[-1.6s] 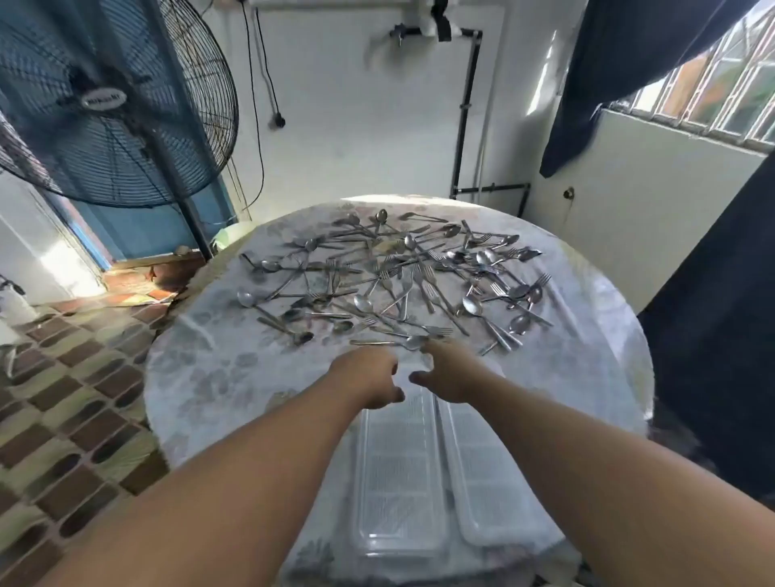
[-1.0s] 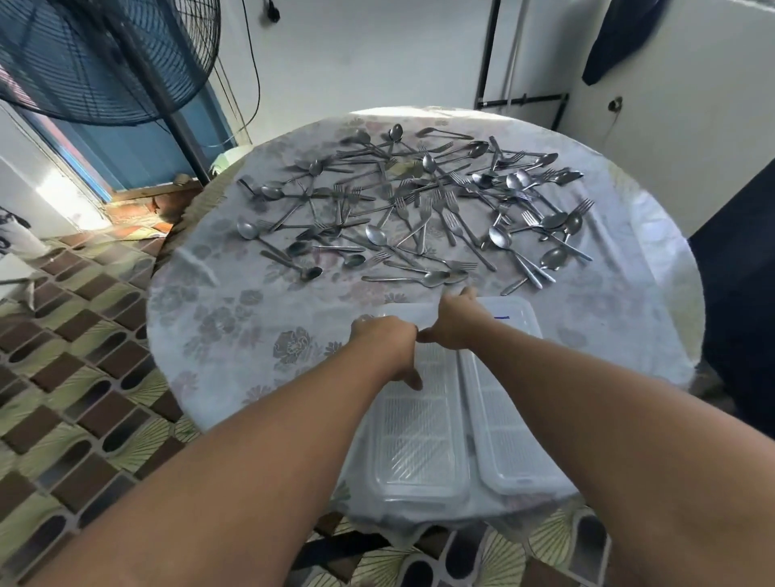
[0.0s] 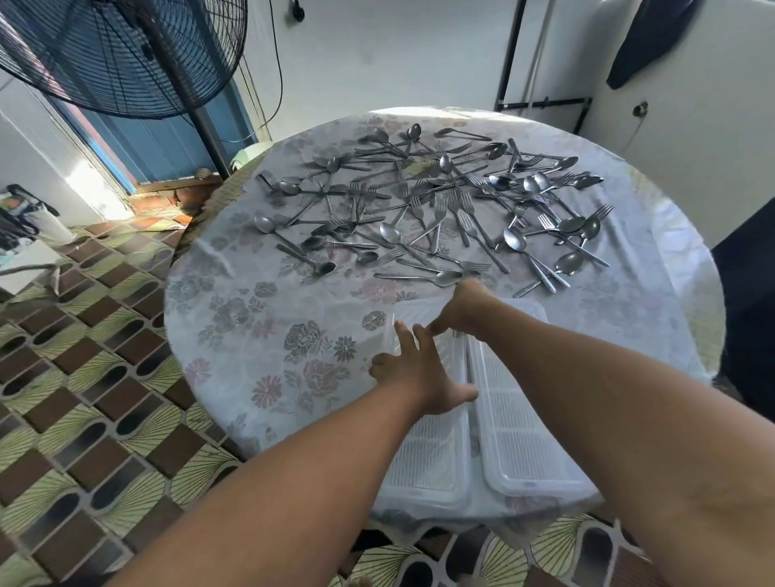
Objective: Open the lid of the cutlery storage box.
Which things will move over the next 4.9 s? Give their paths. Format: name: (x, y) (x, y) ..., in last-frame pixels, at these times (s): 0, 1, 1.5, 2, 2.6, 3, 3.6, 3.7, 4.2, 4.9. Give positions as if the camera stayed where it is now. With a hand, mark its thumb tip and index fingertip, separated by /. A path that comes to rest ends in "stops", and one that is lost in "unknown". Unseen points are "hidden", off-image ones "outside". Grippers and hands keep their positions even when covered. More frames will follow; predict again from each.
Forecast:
clear ribbed plastic lid: (426, 405) (315, 406) (335, 384) (335, 384) (335, 384) (335, 384) (335, 384) (335, 384) (335, 384) hidden
clear plastic lid with blue mark: (527, 399) (527, 399) (527, 399) (525, 392) (527, 393) (534, 395) (534, 389) (531, 377) (442, 339) (305, 380)
left hand: (476, 391)/(416, 324) (374, 334)/(345, 303) (539, 403)/(516, 355) (523, 433)/(504, 381) (536, 430)/(502, 390) (547, 435)/(503, 389) (584, 393)/(524, 343) (572, 372)/(521, 337) (411, 299)/(394, 291) (275, 374)/(274, 361)
right hand: (421, 335)/(456, 310) (440, 314)/(455, 316) (537, 347)/(554, 330) (512, 326)/(543, 322) (501, 332)/(558, 320) unknown

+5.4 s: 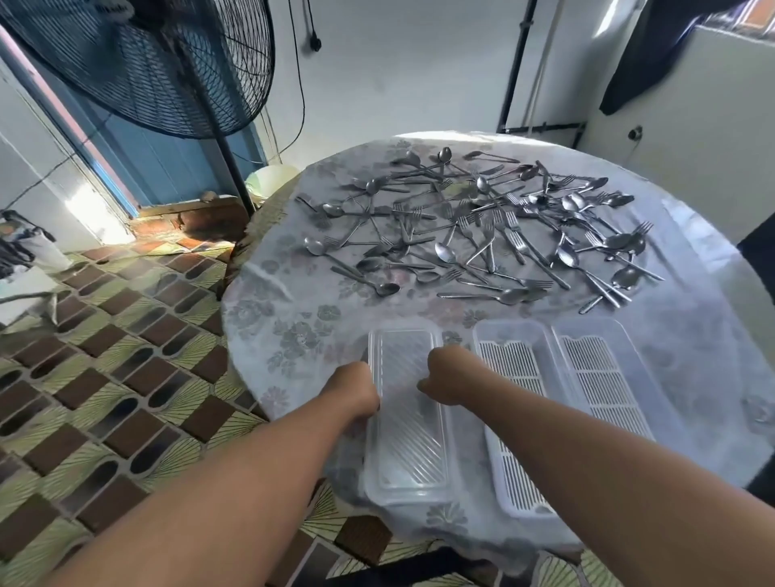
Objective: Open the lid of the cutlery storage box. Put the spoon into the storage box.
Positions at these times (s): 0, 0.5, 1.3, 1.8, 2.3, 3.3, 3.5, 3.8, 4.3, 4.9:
clear plastic lid with blue mark: (408, 408) (383, 325) stops
first bunch of steel spoons: (367, 282) (367, 282) (365, 281) (384, 298) (387, 293) (453, 248) (482, 285) (490, 308) (487, 296) (497, 285)
second bunch of steel spoons: (335, 259) (335, 259) (335, 259) (329, 261) (326, 266) (375, 248) (406, 246) (411, 268) (418, 257) (434, 261)
left hand: (369, 403)/(368, 396) (349, 309)/(337, 306) (329, 261)/(341, 257) (347, 270)/(346, 273) (323, 256)/(318, 250) (384, 242)/(383, 251) (405, 250)/(406, 260) (411, 273)/(416, 272) (421, 261)/(419, 256) (447, 256)/(448, 260)
right hand: (425, 378)/(440, 372) (374, 297)/(379, 305) (359, 279)/(369, 270) (367, 286)/(369, 291) (371, 289)/(377, 292) (442, 239)/(443, 253) (472, 274)/(475, 286) (472, 288)/(489, 311) (468, 298)/(483, 311) (483, 288)/(478, 287)

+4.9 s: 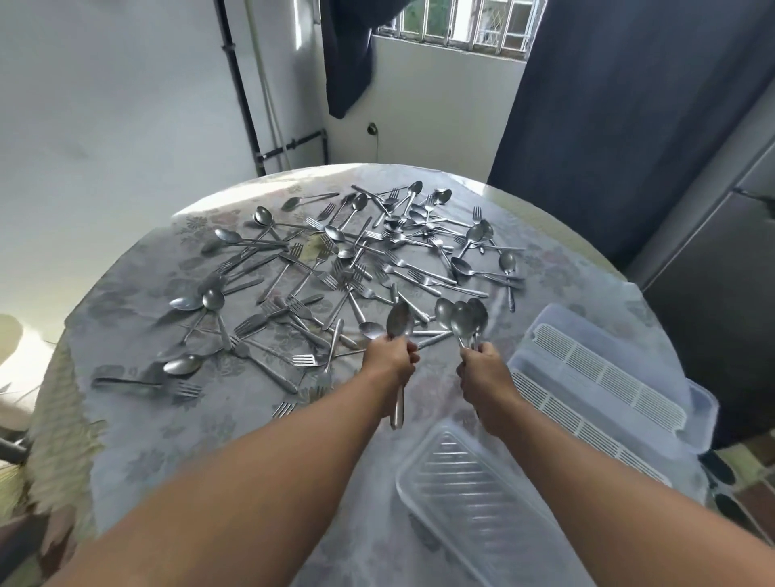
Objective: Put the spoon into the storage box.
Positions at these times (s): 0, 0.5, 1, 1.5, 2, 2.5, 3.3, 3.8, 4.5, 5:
first bunch of steel spoons: (464, 339) (499, 343) (522, 394) (517, 430) (546, 441) (530, 412) (520, 402) (541, 425) (536, 388) (536, 388)
second bunch of steel spoons: (398, 357) (478, 379) (515, 405) (522, 418) (536, 408) (542, 433) (531, 426) (515, 393) stops
left hand: (402, 340)/(411, 347) (476, 372)/(494, 367) (522, 387)/(518, 394) (536, 398)/(535, 411) (549, 380)/(552, 405) (549, 401)/(529, 404) (566, 445)/(528, 418) (536, 388)/(512, 378) (376, 391)/(370, 402) (402, 357)/(393, 374)
right hand: (464, 353)/(461, 355) (524, 360)/(520, 365) (554, 408)/(549, 421) (545, 419)/(549, 440) (564, 410)/(572, 434) (565, 408)/(543, 403) (563, 441)/(544, 423) (547, 396)/(529, 384) (416, 388)/(412, 394) (432, 343)/(444, 346)

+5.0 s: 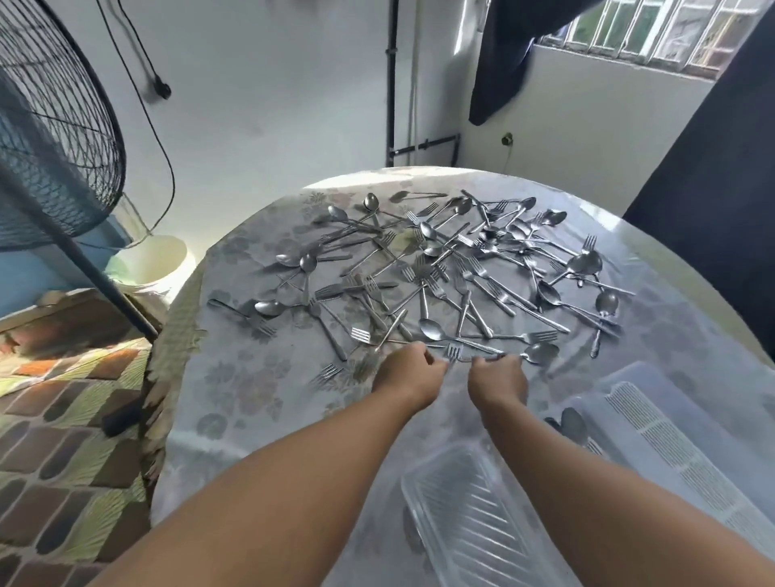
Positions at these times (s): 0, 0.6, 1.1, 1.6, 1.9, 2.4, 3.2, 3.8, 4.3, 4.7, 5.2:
third bunch of steel spoons: (518, 355) (520, 359) (496, 361) (489, 345) (471, 333) (395, 308) (335, 294) (313, 289) (315, 269) (319, 257) (323, 271)
fourth bunch of steel spoons: (455, 340) (452, 341) (442, 342) (433, 350) (405, 335) (325, 342) (252, 297) (247, 281) (234, 277) (263, 270) (279, 275)
left hand: (446, 358)/(432, 371) (468, 349)/(462, 328) (450, 364)/(446, 347) (431, 352)/(428, 343) (401, 339)/(389, 323) (322, 345)/(319, 355) (260, 301)/(246, 301) (244, 273)/(243, 281) (223, 263)/(227, 269) (273, 259)/(259, 264) (277, 280)/(276, 278)
right hand: (483, 357)/(497, 365) (491, 374)/(499, 361) (484, 376)/(487, 384) (482, 354)/(477, 365) (468, 337)/(458, 354) (391, 312)/(387, 318) (324, 298)/(328, 307) (293, 282)/(309, 293) (304, 282)/(307, 283) (315, 262)/(317, 278) (314, 276)/(323, 268)

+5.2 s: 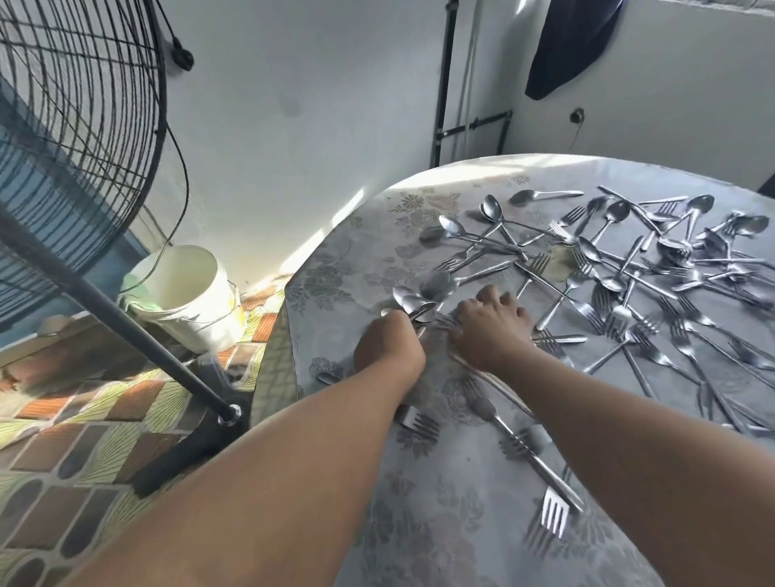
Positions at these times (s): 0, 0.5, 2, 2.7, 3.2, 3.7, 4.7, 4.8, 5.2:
third bunch of steel spoons: (460, 317) (453, 296) outside outside outside outside outside outside outside
fourth bunch of steel spoons: (400, 327) (398, 345) outside outside outside outside outside outside outside
left hand: (403, 337)/(398, 332) (407, 345)/(397, 340) outside outside outside outside outside outside outside
right hand: (459, 329)/(461, 314) (486, 316)/(469, 300) outside outside outside outside outside outside outside

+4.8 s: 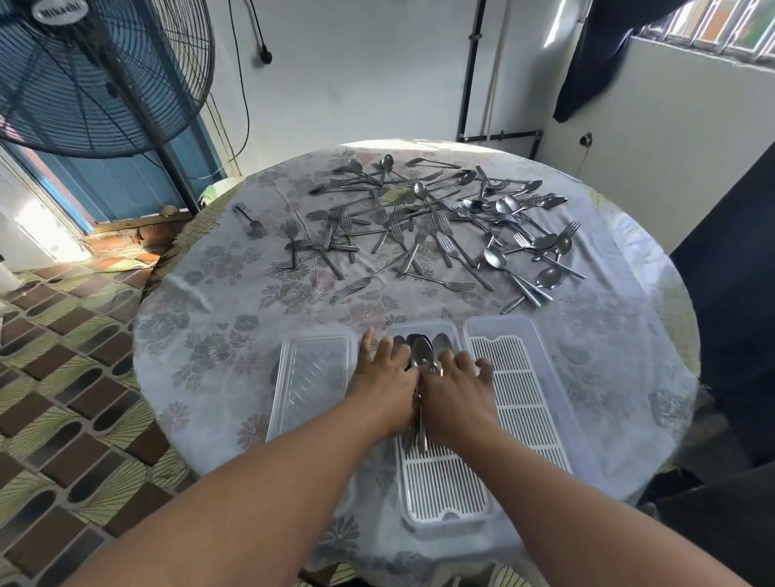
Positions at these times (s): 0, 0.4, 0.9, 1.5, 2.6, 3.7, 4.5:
fifth bunch of steel spoons: (511, 274) (511, 274) (511, 274) (511, 274) (512, 274) (506, 290) (489, 285)
sixth bunch of steel spoons: (535, 289) (535, 289) (535, 289) (535, 289) (545, 283) (547, 262) (534, 261)
left hand: (416, 393)/(419, 359) (434, 404)/(422, 366) (415, 394)/(419, 348) (448, 298)/(444, 300) (550, 280)/(545, 286) (545, 285)/(515, 284) (516, 279)/(492, 269)
right hand: (428, 394)/(422, 360) (424, 385)/(427, 344) (429, 387)/(428, 341) (476, 318)/(475, 312) (567, 281)/(563, 283) (568, 268)/(575, 281) (561, 268)/(563, 263)

